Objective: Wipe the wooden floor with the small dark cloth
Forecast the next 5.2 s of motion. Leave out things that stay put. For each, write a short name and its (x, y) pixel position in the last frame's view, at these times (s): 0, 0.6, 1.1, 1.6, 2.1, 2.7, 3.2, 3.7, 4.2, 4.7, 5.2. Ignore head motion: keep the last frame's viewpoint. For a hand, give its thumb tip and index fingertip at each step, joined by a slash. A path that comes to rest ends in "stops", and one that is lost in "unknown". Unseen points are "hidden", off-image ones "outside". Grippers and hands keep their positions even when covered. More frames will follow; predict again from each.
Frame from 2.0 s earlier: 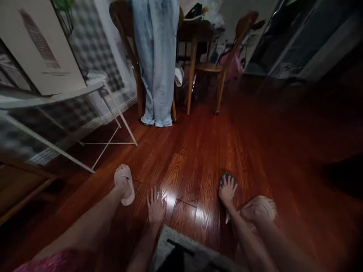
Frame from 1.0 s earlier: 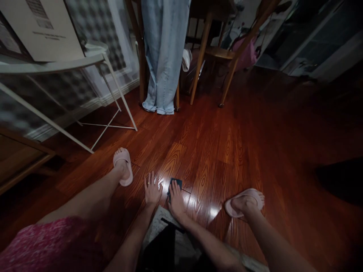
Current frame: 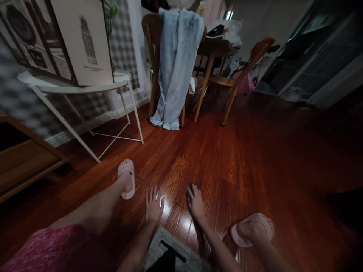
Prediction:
small dark teal cloth: (193, 193) (173, 205) (206, 199) (200, 188) (173, 203) (205, 200) (209, 190) (179, 203) (219, 198) (176, 199) (175, 203)
right hand: (190, 200)/(188, 188) (170, 218)/(166, 202) (199, 201)/(203, 190) (199, 196)/(195, 185) (172, 216)/(167, 201) (197, 206)/(201, 194) (205, 196)/(203, 186) (174, 215)/(172, 200) (213, 201)/(213, 191) (167, 208)/(171, 194) (194, 210)/(195, 198)

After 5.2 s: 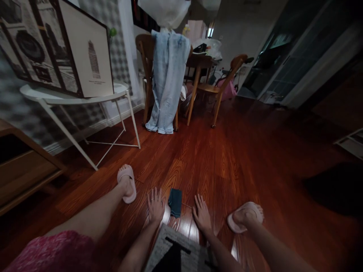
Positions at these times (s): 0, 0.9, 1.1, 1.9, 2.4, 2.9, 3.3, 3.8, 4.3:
small dark teal cloth: (175, 202) (157, 187) (153, 188) (151, 189) (167, 191) (178, 205) (154, 186) (185, 207) (151, 190)
left hand: (163, 199)/(160, 189) (167, 197)/(164, 182) (161, 193)/(158, 187) (157, 193)/(154, 183) (170, 202)/(172, 189) (182, 218)/(184, 202) (157, 192)/(157, 182) (179, 213)/(179, 204) (162, 197)/(160, 184)

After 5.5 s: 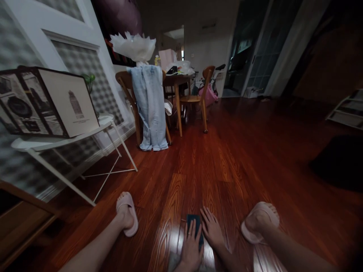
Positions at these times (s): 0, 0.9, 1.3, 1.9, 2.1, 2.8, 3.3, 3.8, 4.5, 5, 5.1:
small dark teal cloth: (194, 227) (193, 227) (161, 206) (187, 220) (188, 223) (187, 214) (209, 207) (215, 197) (181, 214) (216, 207) (199, 212)
left hand: (200, 245)/(201, 225) (200, 246)/(198, 225) (166, 210)/(164, 199) (190, 230)/(186, 220) (168, 228)/(168, 216) (164, 236)/(163, 223) stops
right hand: (203, 221)/(199, 209) (203, 221)/(199, 209) (203, 221)/(199, 209) (203, 221)/(199, 209) (203, 221)/(199, 209) (186, 229)/(178, 215) (199, 215)/(203, 204) (209, 203)/(209, 195) (180, 228)/(174, 216) (208, 210)/(209, 202) (191, 220)/(190, 209)

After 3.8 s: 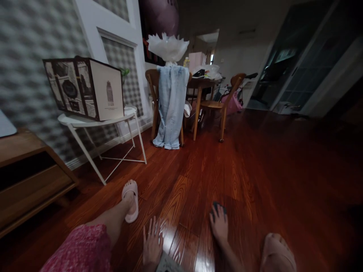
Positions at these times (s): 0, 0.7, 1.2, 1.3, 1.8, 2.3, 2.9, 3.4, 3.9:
small dark teal cloth: (219, 211) (180, 218) (218, 222) (199, 221) (222, 212) (177, 225) (236, 225) (174, 225) (243, 234)
right hand: (212, 215)/(213, 207) (176, 231)/(173, 217) (209, 222)/(211, 214) (189, 227)/(190, 216) (213, 214)/(213, 206) (171, 236)/(171, 221) (223, 223)/(224, 214) (170, 241)/(166, 227) (230, 237)/(233, 223)

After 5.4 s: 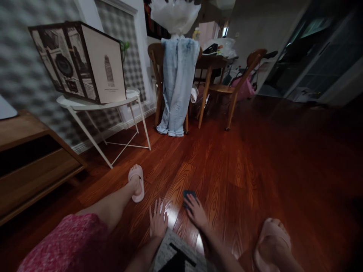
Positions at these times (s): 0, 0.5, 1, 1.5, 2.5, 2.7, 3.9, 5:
small dark teal cloth: (190, 199) (232, 196) (165, 173) (237, 193) (217, 199) (233, 206) (183, 213) (203, 201)
right hand: (188, 209)/(183, 199) (223, 189)/(230, 184) (162, 181)/(160, 175) (229, 191)/(235, 188) (212, 200)/(212, 193) (229, 207)/(233, 200) (177, 219)/(175, 206) (199, 205)/(196, 196)

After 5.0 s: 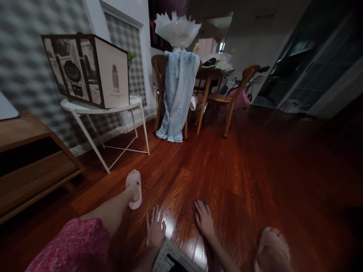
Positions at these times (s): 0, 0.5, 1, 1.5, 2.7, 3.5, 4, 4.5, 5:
small dark teal cloth: (201, 209) (214, 213) (207, 205) (203, 213) (226, 223) (231, 241) (228, 231) (215, 221) (213, 218)
left hand: (161, 221)/(163, 207) (161, 221)/(163, 207) (161, 221)/(163, 207) (161, 221)/(163, 208) (161, 221)/(162, 208) (170, 218)/(163, 209) (170, 217)/(165, 208) (143, 187)/(143, 178) (158, 197)/(157, 191)
right hand: (197, 213)/(194, 203) (205, 210)/(208, 205) (203, 210)/(201, 201) (195, 214)/(198, 205) (219, 221)/(222, 212) (222, 242)/(221, 228) (221, 225)/(227, 219) (208, 214)/(217, 211) (205, 214)/(210, 208)

